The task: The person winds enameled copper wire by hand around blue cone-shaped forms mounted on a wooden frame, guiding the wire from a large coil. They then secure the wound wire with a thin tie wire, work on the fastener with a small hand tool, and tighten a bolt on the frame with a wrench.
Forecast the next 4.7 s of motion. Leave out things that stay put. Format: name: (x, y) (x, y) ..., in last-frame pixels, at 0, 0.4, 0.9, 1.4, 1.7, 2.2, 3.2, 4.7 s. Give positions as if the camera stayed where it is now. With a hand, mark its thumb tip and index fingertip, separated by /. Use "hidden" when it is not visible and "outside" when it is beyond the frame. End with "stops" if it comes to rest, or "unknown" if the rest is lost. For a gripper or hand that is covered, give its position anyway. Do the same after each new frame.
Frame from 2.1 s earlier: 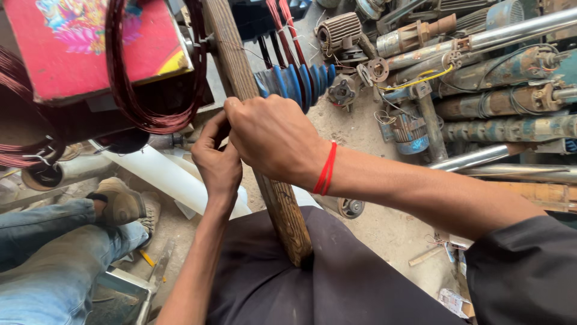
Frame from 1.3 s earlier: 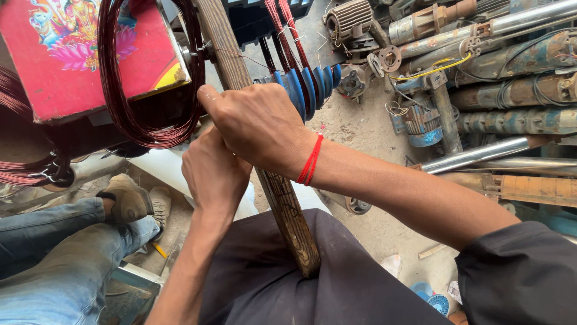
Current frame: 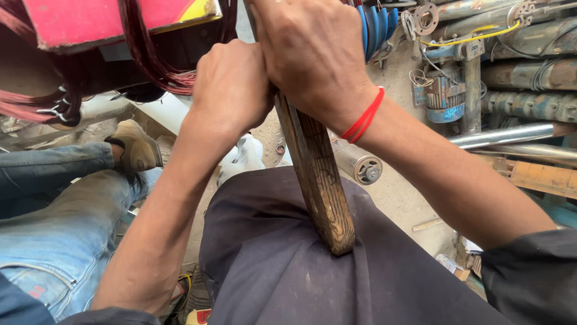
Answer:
left hand: (261, 82)/(258, 77) (260, 93)/(253, 94) (272, 89)/(271, 75) (272, 86)/(271, 58) (267, 92)/(274, 59) (268, 87)/(266, 82) (268, 82)/(264, 58) (273, 76)/(265, 64)

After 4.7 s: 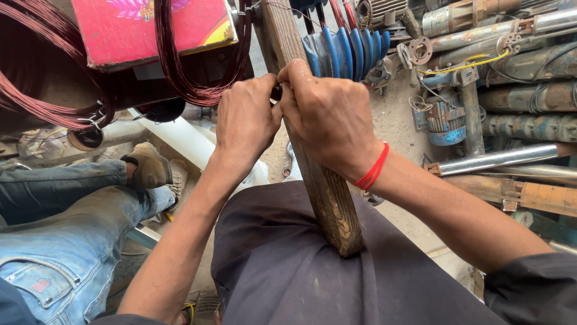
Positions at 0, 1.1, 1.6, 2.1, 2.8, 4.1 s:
left hand: (281, 99)/(274, 89) (278, 105)/(276, 83) (274, 111)/(281, 85) (281, 107)/(276, 79) (273, 115)/(277, 84) (281, 100)/(274, 78)
right hand: (280, 86)/(288, 85) (253, 20)/(267, 26) (287, 107)/(289, 94) (251, 14)/(261, 4) (279, 115)/(280, 101) (257, 17)/(269, 21)

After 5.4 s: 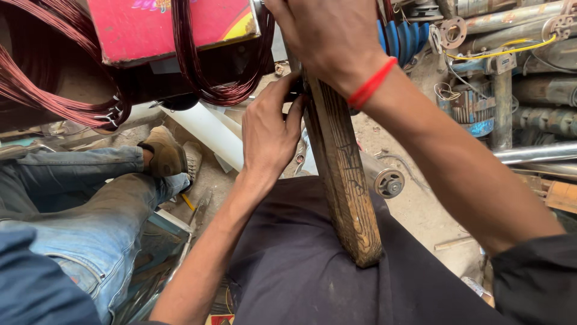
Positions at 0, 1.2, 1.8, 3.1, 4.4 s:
left hand: (301, 96)/(298, 71) (299, 95)/(295, 73) (298, 100)/(289, 83) (302, 99)/(296, 79) (306, 103)/(298, 72)

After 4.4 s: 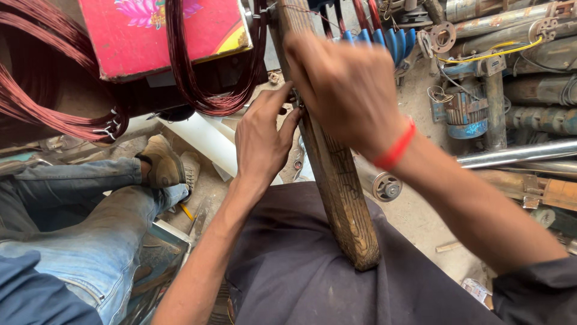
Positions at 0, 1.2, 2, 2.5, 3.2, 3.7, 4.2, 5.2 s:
left hand: (299, 110)/(290, 81) (295, 103)/(285, 102) (290, 94)/(291, 110) (297, 95)/(288, 95) (290, 87)/(294, 107) (296, 95)/(291, 102) (290, 91)/(289, 107) (287, 87)/(295, 115)
right hand: (292, 58)/(303, 58) (324, 30)/(329, 28) (320, 43)/(331, 40) (331, 37)/(336, 35) (329, 39)/(336, 37) (326, 43)/(333, 42) (326, 38)/(334, 36) (324, 44)/(330, 42)

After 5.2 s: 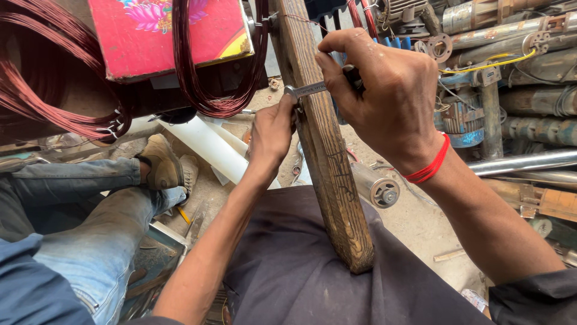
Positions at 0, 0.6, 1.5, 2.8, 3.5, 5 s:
small steel wrench: (312, 88) (310, 90) (312, 90) outside outside outside
blue stepped cone winding form: (395, 43) (395, 43) (395, 43) (395, 43) (395, 43) (362, 70)
left hand: (287, 94)/(295, 122) (287, 97)/(290, 119) (287, 102)/(288, 118) (293, 99)/(290, 118) (286, 97)/(290, 125) (274, 95)/(282, 120)
right hand: (323, 54)/(329, 53) (320, 58)/(330, 55) (325, 59)/(334, 57) outside (385, 79)/(414, 42) (394, 58)/(377, 56)

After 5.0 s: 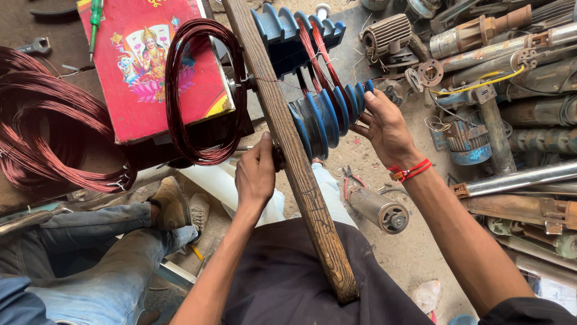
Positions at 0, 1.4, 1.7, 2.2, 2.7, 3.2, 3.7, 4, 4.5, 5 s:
left hand: (267, 137)/(278, 158) (274, 148)/(273, 151) (273, 149)/(272, 149) (257, 151)/(259, 151) (238, 162)/(243, 160) (234, 159)/(240, 162) (237, 161)/(243, 164) (241, 160)/(245, 162) (245, 155)/(250, 159) (252, 154)/(259, 166)
right hand: (372, 95)/(357, 94) (371, 95)/(347, 91) (375, 104)/(349, 87) (378, 86)/(375, 70) (338, 120)/(336, 90) (312, 135)/(306, 133) (321, 150)/(315, 126) (318, 154)/(313, 141) (325, 144)/(317, 138) (355, 128)/(352, 123)

